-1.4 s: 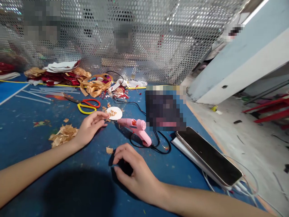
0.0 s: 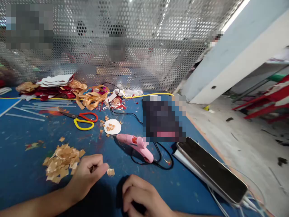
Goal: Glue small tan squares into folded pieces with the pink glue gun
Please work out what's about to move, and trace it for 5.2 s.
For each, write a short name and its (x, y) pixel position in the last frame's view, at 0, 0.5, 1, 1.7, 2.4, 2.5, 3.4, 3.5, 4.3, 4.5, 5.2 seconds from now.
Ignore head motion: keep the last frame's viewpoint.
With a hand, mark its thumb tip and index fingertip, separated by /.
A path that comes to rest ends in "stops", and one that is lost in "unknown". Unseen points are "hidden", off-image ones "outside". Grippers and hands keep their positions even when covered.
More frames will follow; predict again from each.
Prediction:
left hand: (105, 161)/(92, 175) (109, 118)/(107, 121) (113, 112)/(113, 116) (109, 106)/(107, 106) (108, 113)/(110, 109) (109, 117)/(110, 112) (112, 173)/(129, 167) (112, 173)/(128, 165) (114, 176)/(117, 173) (113, 176)/(117, 173) (119, 186)/(123, 187)
right hand: (129, 202)/(127, 216) (128, 206)/(123, 215) (129, 201)/(126, 213) (128, 200)/(123, 213) (130, 202)/(124, 211) (130, 202)/(123, 210) (128, 177)/(124, 167) (130, 172)/(123, 166) (132, 172)/(128, 174) (131, 172)/(128, 175) (126, 191)/(137, 181)

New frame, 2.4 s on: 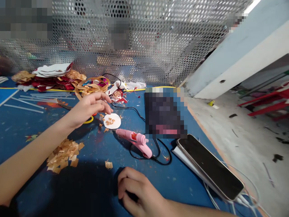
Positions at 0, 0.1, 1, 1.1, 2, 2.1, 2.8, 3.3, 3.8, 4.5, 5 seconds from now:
left hand: (107, 109)/(109, 104) (108, 112)/(109, 107) (110, 168)/(126, 162) (110, 168)/(126, 160) (112, 171)/(114, 168) (111, 171)/(115, 168) (116, 181)/(120, 181) (116, 184)/(120, 183) (113, 175)/(116, 177) (105, 162)/(107, 165) (104, 161)/(106, 164)
right hand: (126, 194)/(120, 203) (126, 194)/(119, 202) (126, 172)/(121, 163) (127, 168)/(121, 161) (129, 168)/(125, 170) (128, 168)/(126, 171) (122, 187)/(134, 176) (122, 186)/(138, 182) (120, 186)/(137, 190) outside outside/(111, 216)

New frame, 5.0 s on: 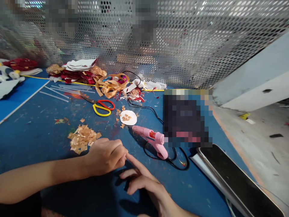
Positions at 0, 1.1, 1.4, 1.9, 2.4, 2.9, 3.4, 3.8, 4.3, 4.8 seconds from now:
pink glue gun: (151, 137) (151, 137) (151, 137) (170, 159) (155, 169) (154, 170) (147, 165) (141, 154) (140, 144) (137, 141)
left hand: (122, 150)/(123, 153) (96, 106)/(93, 112) (106, 135)/(106, 135) (111, 170)/(120, 157) (113, 171)/(122, 156) (113, 170)/(122, 157) (112, 172)/(121, 157) (112, 171)/(120, 158) (111, 169)/(119, 158) (111, 167)/(117, 161)
right hand: outside/(128, 198) (149, 180)/(148, 184) (150, 147)/(157, 139) (152, 158)/(164, 156) (151, 161)/(155, 165) (154, 165)/(154, 166) (152, 161)/(155, 165) (149, 152)/(161, 161) (144, 150)/(143, 148) (144, 169)/(143, 170)

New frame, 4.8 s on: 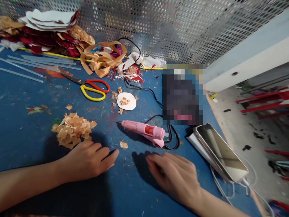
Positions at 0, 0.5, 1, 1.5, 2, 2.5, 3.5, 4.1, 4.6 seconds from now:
small tan square: (124, 145) (124, 145) (123, 144) (126, 154) (123, 161) (144, 176) (143, 177) (145, 172) (147, 168)
left hand: (112, 159)/(117, 152) (112, 158)/(116, 152) (113, 157)/(116, 153) (117, 155)/(122, 151) (119, 158)/(120, 163) (136, 173)/(137, 177) (137, 173)/(139, 178) (140, 171)/(140, 174) (142, 171)/(142, 170)
right hand: (149, 157)/(148, 158) (130, 143)/(130, 143) (131, 142)/(131, 145) (133, 152)/(133, 158) (130, 158)/(130, 164) (159, 183)/(150, 185) (151, 181)/(145, 182) (150, 173)/(148, 174) (153, 170)/(152, 172)

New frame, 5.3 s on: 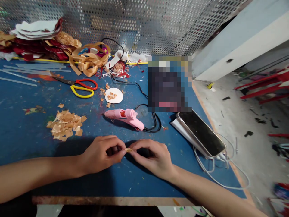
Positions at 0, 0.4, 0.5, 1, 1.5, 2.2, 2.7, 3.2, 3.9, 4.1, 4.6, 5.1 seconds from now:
small tan square: (129, 150) (129, 153) (128, 154) (126, 156) (127, 155) (127, 157) (127, 155) (125, 158) (127, 158) (143, 140) (115, 98) hidden
left hand: (124, 150)/(124, 152) (123, 152)/(124, 156) (123, 154)/(123, 157) (121, 153)/(122, 158) (124, 153)/(123, 156) (123, 154)/(123, 156) (122, 153)/(125, 152) (119, 155)/(124, 151) (121, 158)/(122, 150) (122, 163)/(124, 156) (123, 169)/(120, 167) (107, 165)/(105, 161)
right hand: (130, 151)/(131, 152) (130, 154)/(131, 155) (130, 155)/(132, 156) (130, 157)/(129, 156) (143, 161)/(141, 150) (132, 153)/(130, 156) (131, 151)/(130, 154) (129, 153)/(128, 156) (132, 155)/(131, 159) (145, 135)/(143, 139) (117, 98)/(117, 99) (133, 90)/(130, 91)

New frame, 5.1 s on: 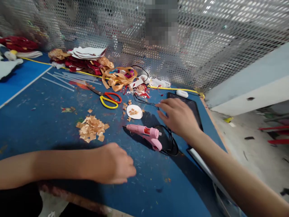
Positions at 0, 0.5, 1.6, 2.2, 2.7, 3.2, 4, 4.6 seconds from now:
pink glue gun: (146, 133) (146, 133) (193, 151) (170, 175) (170, 174) (165, 176) (159, 145) (158, 145)
left hand: (126, 175)/(124, 171) (106, 123)/(106, 124) (128, 167)/(130, 165) (124, 169)/(131, 168) (122, 168)/(130, 168) (121, 169)/(130, 168) (121, 171)/(130, 168) (126, 162)/(129, 165)
right hand: (158, 110)/(154, 110) (175, 136)/(176, 135) (176, 157)/(184, 160) (167, 165)/(170, 171) (169, 166)/(168, 170) (170, 168)/(169, 171) (159, 149)/(159, 149) (143, 173)/(139, 172)

